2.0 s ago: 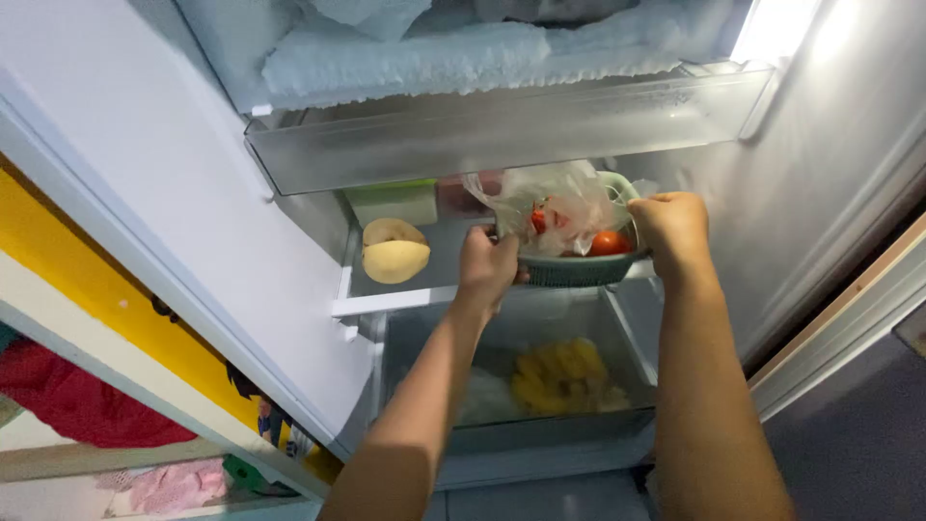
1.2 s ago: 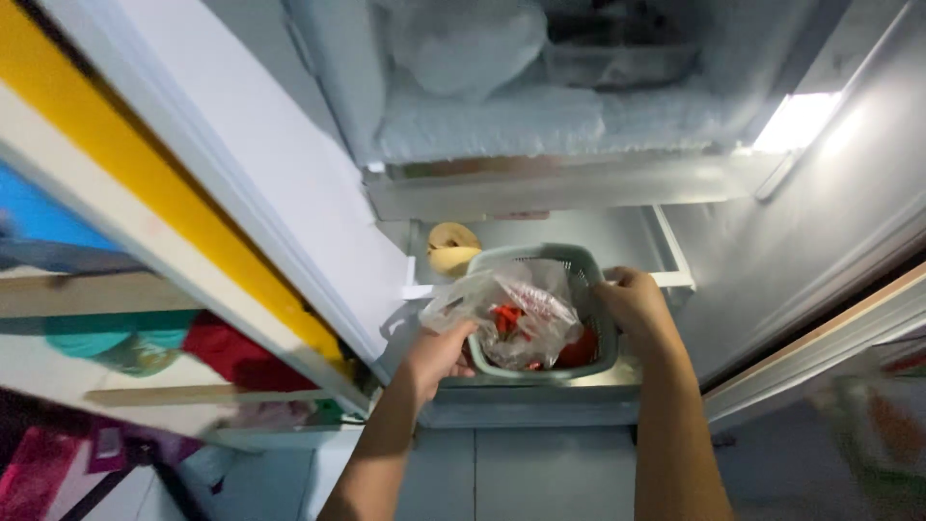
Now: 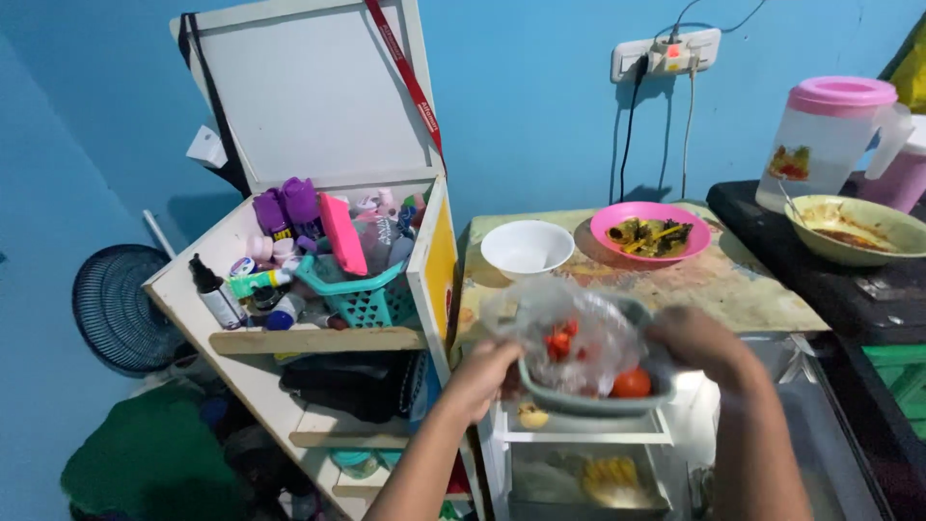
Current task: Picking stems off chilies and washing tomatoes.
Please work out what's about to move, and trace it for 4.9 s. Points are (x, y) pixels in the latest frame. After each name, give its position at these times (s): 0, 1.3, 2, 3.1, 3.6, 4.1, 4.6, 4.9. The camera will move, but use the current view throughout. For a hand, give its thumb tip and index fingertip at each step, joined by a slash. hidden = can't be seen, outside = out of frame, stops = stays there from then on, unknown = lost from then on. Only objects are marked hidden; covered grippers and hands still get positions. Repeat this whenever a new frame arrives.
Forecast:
grey-green plastic basket: (590, 362) (597, 287) (611, 250) (655, 206) (685, 172) stops
clear plastic bag of chilies: (567, 336) (580, 259) (584, 242) (636, 205) (665, 185) (665, 190) (664, 190) (682, 161)
red tomato: (629, 384) (628, 296) (640, 266) (685, 212) (708, 173) stops
fridge door: (825, 441) (632, 394) (645, 333) stops
pink bowl of cooked fish: (650, 233) (650, 233) (650, 233) (681, 197) (717, 125) stops
left hand: (520, 347)/(530, 358) (546, 277)/(540, 293) (538, 284)/(536, 293) (583, 267)/(564, 269) (621, 245)/(622, 228) (606, 244)/(622, 226) (632, 243)/(625, 234) (641, 218)/(637, 213)
right hand: (648, 332)/(649, 341) (644, 268)/(643, 274) (682, 227)/(689, 243) (709, 218)/(727, 208) (629, 224)/(620, 213) (667, 260)/(658, 248) (643, 256)/(636, 255) (653, 225)/(652, 217)

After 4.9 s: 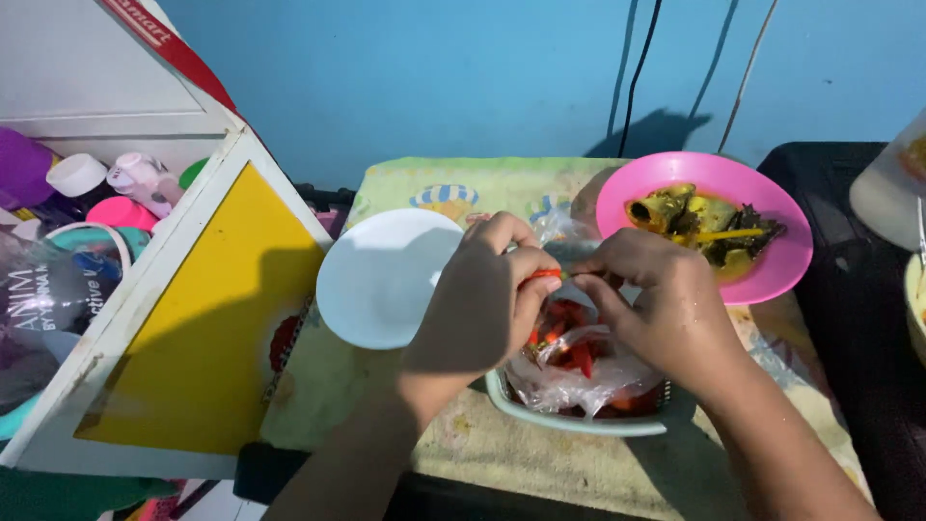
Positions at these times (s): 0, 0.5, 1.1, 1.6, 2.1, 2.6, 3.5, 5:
clear plastic bag of chilies: (572, 340) (572, 340) (572, 340) (563, 310) (576, 332) (597, 312) (597, 299) (597, 312)
small red chili: (546, 274) (568, 253) (547, 228) (452, 276) stops
thin red chili: hidden hidden hidden hidden hidden (586, 321) (592, 242) (442, 300)
left hand: (555, 291)/(552, 277) (574, 263)/(573, 245) (554, 230)/(558, 216) (448, 264)/(453, 264) (610, 259)/(624, 228) (582, 304)/(597, 249) (592, 246)/(594, 224) (561, 328)/(562, 303)
right hand: (586, 284)/(589, 270) (594, 261)/(591, 262) (603, 245)/(593, 254) (593, 295)/(574, 272) (578, 306)/(572, 286) (598, 300)/(599, 295) (625, 223)/(616, 225) (605, 323)/(579, 299)

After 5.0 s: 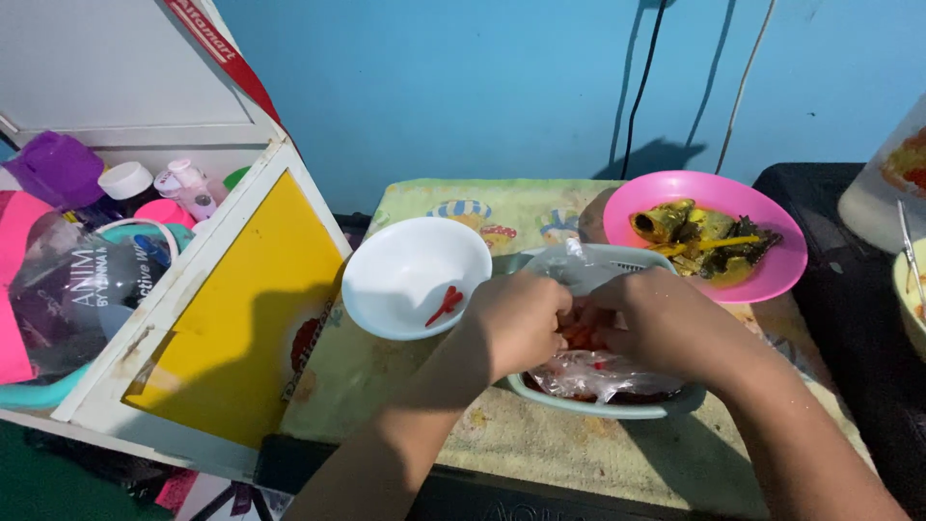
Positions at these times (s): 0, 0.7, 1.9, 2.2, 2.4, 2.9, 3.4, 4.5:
clear plastic bag of chilies: (590, 333) (597, 341) (572, 317) (579, 332) (578, 335) (583, 332) (591, 332) (601, 323)
curved red chili: hidden (592, 299) (442, 306) (405, 308) stops
left hand: (558, 349)/(558, 326) (574, 297)/(576, 292) (483, 256)/(475, 248) (560, 332)/(546, 334) (552, 332)/(535, 342) (562, 365)/(562, 331) (595, 345)/(568, 312) (582, 270)/(582, 260)
right hand: (598, 343)/(574, 321) (599, 305)/(594, 285) (586, 365)/(563, 343) (585, 354)/(570, 330) (607, 362)/(592, 340) (597, 376)/(577, 364) (600, 322)/(585, 303) (637, 279)/(641, 256)

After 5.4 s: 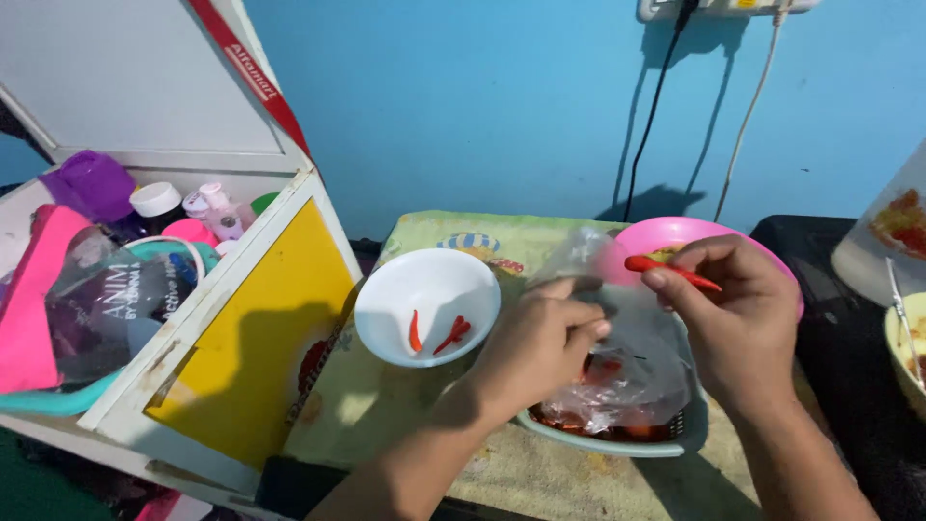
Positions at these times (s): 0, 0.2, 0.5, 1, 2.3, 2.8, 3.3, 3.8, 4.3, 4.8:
clear plastic bag of chilies: (615, 355) (615, 355) (615, 355) (601, 368) (613, 377) (613, 377) (613, 377) (613, 377) (608, 341) (613, 345)
long red chili: (670, 271) (608, 288) (476, 291) hidden (451, 303) stops
orange-red chili: hidden hidden hidden hidden (608, 325) (611, 331) (622, 294) (591, 294) (471, 302) (450, 323)
left hand: (605, 331)/(604, 320) (607, 310)/(598, 271) (485, 295)/(484, 287) (546, 350)/(552, 335) (607, 345)/(600, 324) (589, 322)/(586, 342) (596, 311)/(582, 313) (590, 322)/(595, 291) (453, 297)/(465, 290) (587, 325)/(590, 330)
right hand: (659, 274)/(674, 264) (628, 296)/(630, 282) (612, 327)/(610, 310) (625, 445)/(621, 432) (617, 352)/(626, 322) (612, 354)/(600, 344) (618, 314)/(631, 298) (615, 311)/(627, 294) (614, 341)/(606, 342) (608, 347)/(611, 338)

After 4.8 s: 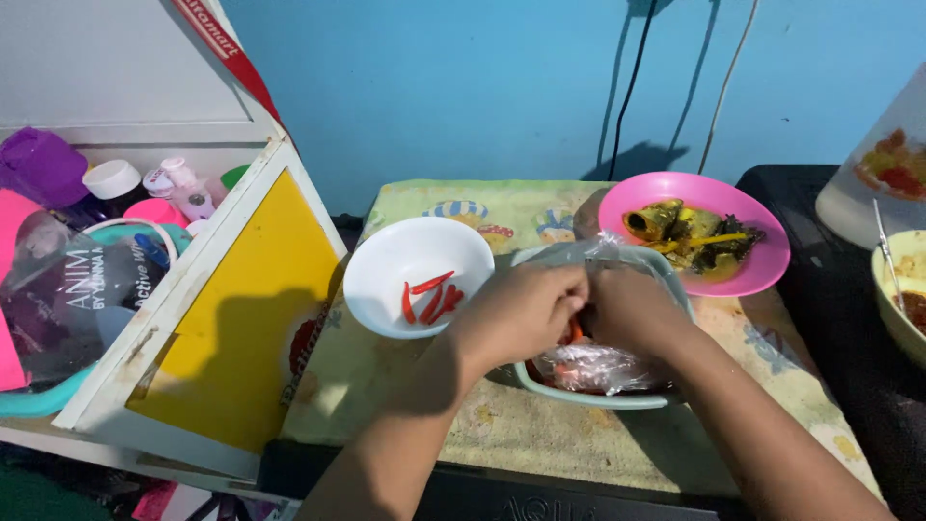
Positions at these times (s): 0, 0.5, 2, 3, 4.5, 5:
clear plastic bag of chilies: (596, 321) (602, 327) (589, 328) (594, 326) (614, 335) (613, 324)
tiny red chili: hidden (596, 289) (588, 283) (426, 275) stops
slim orange chili: hidden hidden hidden hidden (635, 272) (468, 271)
left hand: (571, 302)/(574, 307) (584, 292)/(586, 261) (581, 284)/(585, 267) (566, 375)/(569, 380) (588, 318)/(581, 269) (458, 262)/(459, 253)
right hand: (590, 322)/(593, 312) (601, 307)/(606, 263) (583, 291)/(597, 268) (590, 368)/(582, 344) (639, 278)/(624, 267) (627, 385)/(613, 350)

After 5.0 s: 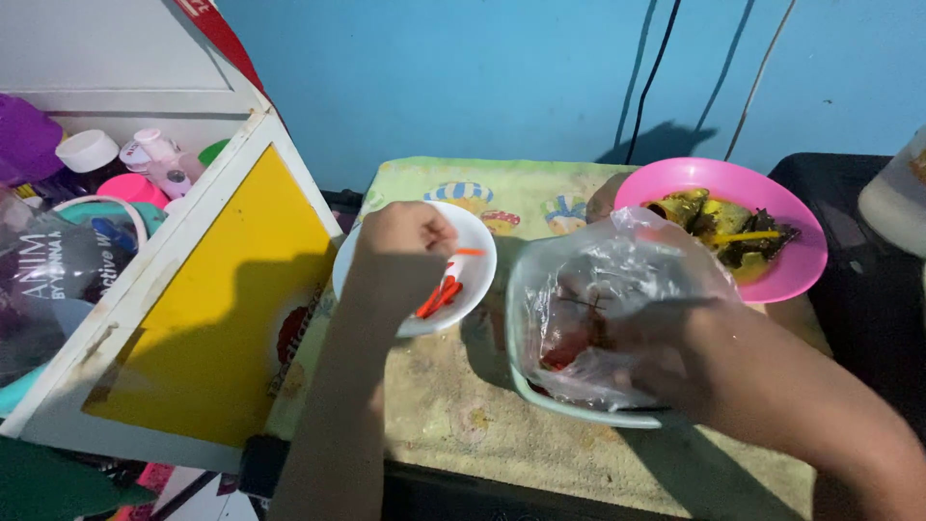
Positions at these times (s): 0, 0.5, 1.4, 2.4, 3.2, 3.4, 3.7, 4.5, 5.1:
clear plastic bag of chilies: (615, 311) (625, 347) (611, 331) (606, 293) (606, 293) (606, 293) (606, 293) (619, 279) (618, 274)
slim orange chili: (466, 252) (417, 267) stops
plump orange-red chili: hidden (627, 340) (602, 346) (575, 300) (601, 294) (622, 260) (617, 266) (419, 280) (419, 280)
left hand: (456, 242)/(457, 232) (598, 400)/(614, 391) (573, 388)/(594, 306) (586, 310)/(575, 291) (582, 274)/(586, 289) (574, 265)/(577, 266) (602, 302)/(597, 253) (444, 255)/(445, 229) (543, 284)/(571, 258)
right hand: (627, 374)/(614, 337) (675, 495)/(661, 492) (653, 375)/(630, 346) (637, 304)/(639, 250) (598, 310)/(607, 283) (613, 285)/(612, 248) (632, 274)/(623, 236) (660, 251)/(717, 163) (691, 236)/(687, 215)

